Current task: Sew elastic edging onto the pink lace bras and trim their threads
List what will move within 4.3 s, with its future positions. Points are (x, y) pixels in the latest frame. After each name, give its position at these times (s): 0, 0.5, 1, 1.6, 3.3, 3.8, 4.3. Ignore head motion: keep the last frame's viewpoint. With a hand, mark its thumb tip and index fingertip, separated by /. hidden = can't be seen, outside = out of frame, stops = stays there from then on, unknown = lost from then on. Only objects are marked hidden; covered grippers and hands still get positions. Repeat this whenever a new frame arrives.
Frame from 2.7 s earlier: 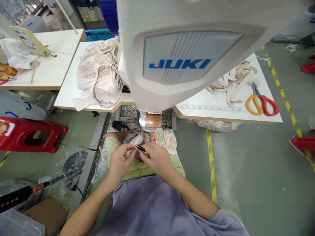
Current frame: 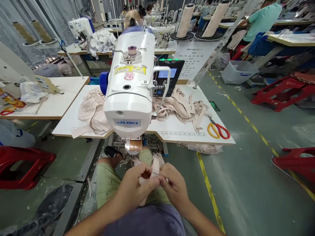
pink lace bra: (154, 169) (143, 171) (144, 174) (204, 169) (148, 163) (149, 163) (145, 162)
left hand: (155, 176)/(152, 175) (143, 180)/(143, 188) (141, 187)/(145, 188) (202, 193)/(188, 214) (132, 149)/(134, 146) (128, 149)/(130, 151) (127, 149)/(129, 153)
right hand: (161, 176)/(162, 185) (157, 186)/(154, 189) unknown

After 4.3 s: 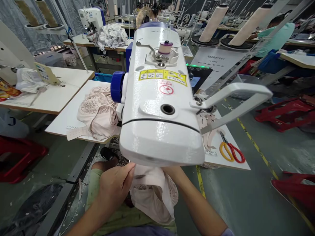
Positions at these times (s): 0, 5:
pink lace bra: (154, 191) (103, 208)
left hand: (131, 169)/(133, 173) (28, 211)/(36, 202)
right hand: (148, 149)/(153, 155) (158, 198)/(146, 195)

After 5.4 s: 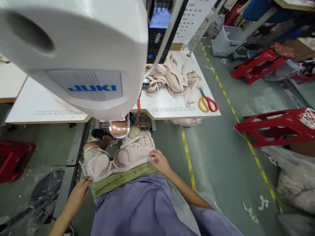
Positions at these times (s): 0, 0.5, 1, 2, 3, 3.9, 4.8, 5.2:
pink lace bra: (117, 161) (123, 159) (124, 165) (120, 163) (119, 165) (115, 157) (110, 157) (112, 157)
red and yellow handled scissors: (206, 102) (206, 102) (206, 102) (206, 102) (206, 102) (202, 103) (137, 163) (138, 163)
left hand: (88, 185)/(93, 180) (113, 164)/(116, 162) (130, 157)/(135, 153) (122, 160)/(121, 163) (120, 161)/(120, 163) (119, 152)/(119, 152) (118, 156)/(121, 155) (118, 157)/(121, 157)
right hand: (149, 159)/(149, 155) (144, 150)/(144, 154) (131, 161)/(132, 163) (131, 158)/(130, 152) (127, 163)/(124, 155) (200, 105)/(205, 106) (143, 174)/(132, 154) (140, 175)/(132, 154)

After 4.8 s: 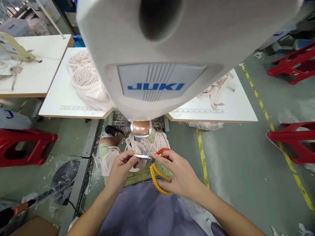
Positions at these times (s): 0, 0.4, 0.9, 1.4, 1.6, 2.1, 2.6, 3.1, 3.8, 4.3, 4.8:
pink lace bra: (129, 156) (130, 156) (133, 157) (133, 157) (132, 158) (128, 159) (112, 163) (115, 165) (120, 161) (118, 155) (119, 155)
red and yellow handled scissors: (157, 165) (159, 166) (162, 166) (163, 168) (166, 170) (203, 134) (231, 107) (231, 110) stops
black thread snips on red cord: hidden hidden hidden hidden hidden hidden hidden hidden (203, 155) (132, 157) (132, 157)
left hand: (137, 156)/(139, 155) (137, 157)/(140, 156) (140, 160)/(142, 161) (140, 163)/(142, 164) (139, 166)/(141, 167) (128, 156)/(129, 162) (105, 151)/(103, 152) (110, 155)/(107, 155) (118, 155)/(116, 154) (123, 158)/(121, 154) (124, 158)/(122, 154)
right hand: (161, 177)/(151, 155) (158, 178)/(151, 154) (152, 172)/(148, 153) (152, 175)/(148, 155) (153, 177)/(149, 157) unknown

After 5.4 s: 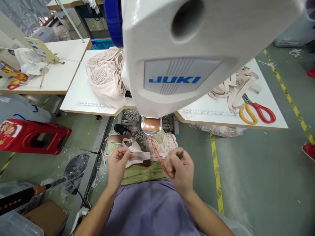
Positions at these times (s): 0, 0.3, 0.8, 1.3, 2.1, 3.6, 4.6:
black thread snips on red cord: (179, 156) (149, 154) (155, 150) (166, 145) (145, 153) (167, 142) (145, 152)
left hand: (134, 151)/(131, 151) (140, 155)/(139, 152) (136, 151)/(135, 150) (134, 150)/(133, 150) (138, 154)/(138, 151) (137, 152)/(135, 152) (140, 155)/(138, 154)
right hand: (161, 153)/(162, 159) (145, 153)/(143, 153) (152, 151)/(155, 155) (168, 149)/(169, 148) (143, 155)/(144, 164) (159, 145)/(161, 148) (145, 153)/(148, 160)

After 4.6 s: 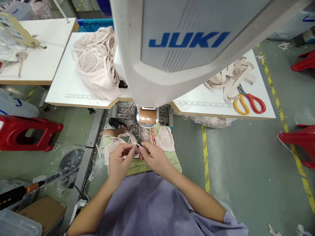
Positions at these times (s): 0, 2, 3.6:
pink lace bra: (126, 144) (161, 177) (166, 152)
right hand: (140, 147)/(143, 154) (216, 195)/(200, 187) (230, 15)/(230, 19)

